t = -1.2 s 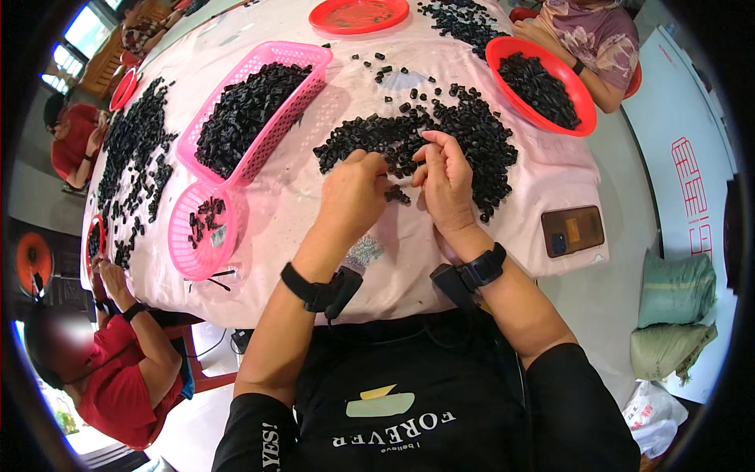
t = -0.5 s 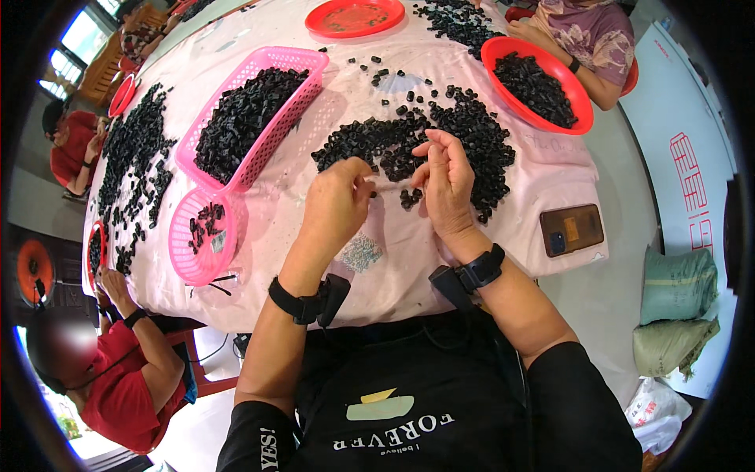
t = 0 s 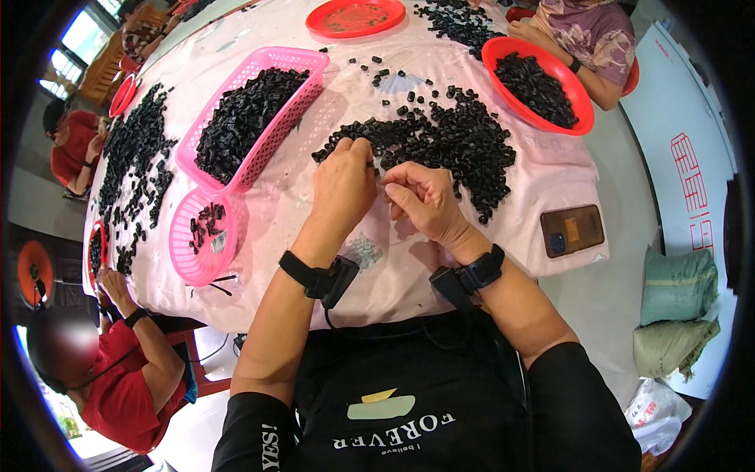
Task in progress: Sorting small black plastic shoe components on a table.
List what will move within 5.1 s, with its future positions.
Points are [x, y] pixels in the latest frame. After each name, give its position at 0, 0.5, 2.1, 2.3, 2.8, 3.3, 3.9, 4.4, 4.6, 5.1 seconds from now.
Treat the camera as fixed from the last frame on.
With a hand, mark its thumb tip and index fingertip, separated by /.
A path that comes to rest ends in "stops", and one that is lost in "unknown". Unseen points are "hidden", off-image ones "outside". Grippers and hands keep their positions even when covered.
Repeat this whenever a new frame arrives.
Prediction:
small black plastic cap: hidden [372, 179] [429, 146] [434, 144] [382, 175] [391, 172] [375, 185] [370, 191] stops
left hand: [365, 167]/[364, 161] [364, 186]/[362, 183] [363, 196]/[364, 187] [370, 195]/[371, 186] [355, 201]/[353, 199] [346, 226]/[354, 219] [343, 227]/[348, 221] [345, 203]/[346, 196] [353, 197]/[354, 189] [362, 190]/[365, 183]
right hand: [390, 185]/[386, 186] [381, 184]/[379, 170] [430, 148]/[424, 143] [435, 147]/[430, 142] [387, 181]/[383, 176] [398, 171]/[393, 164] [381, 187]/[377, 185] [375, 193]/[372, 193] stops

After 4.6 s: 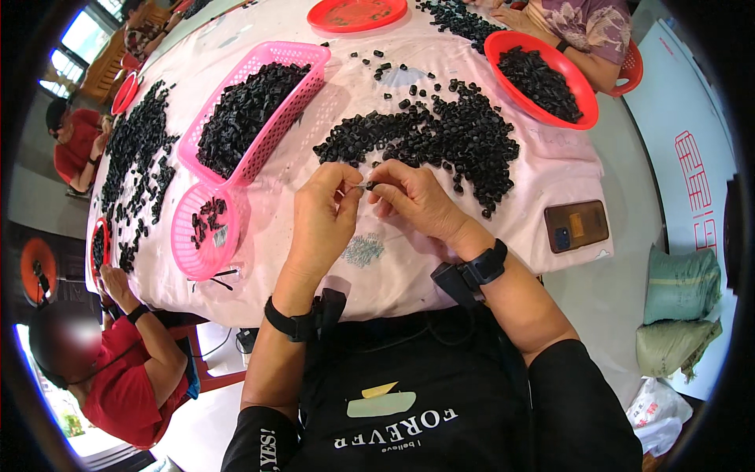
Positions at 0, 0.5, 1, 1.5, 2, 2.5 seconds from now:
small black plastic cap: [370, 185] [372, 183] [372, 180] [381, 172] [379, 172] [373, 180]
small black plastic insert: hidden hidden hidden [357, 189] [352, 185] [366, 175]
left hand: [354, 190]/[355, 183] [363, 184]/[366, 177] [357, 181]/[361, 176] [352, 192]/[353, 183] [349, 189]/[352, 181] [360, 175]/[366, 171]

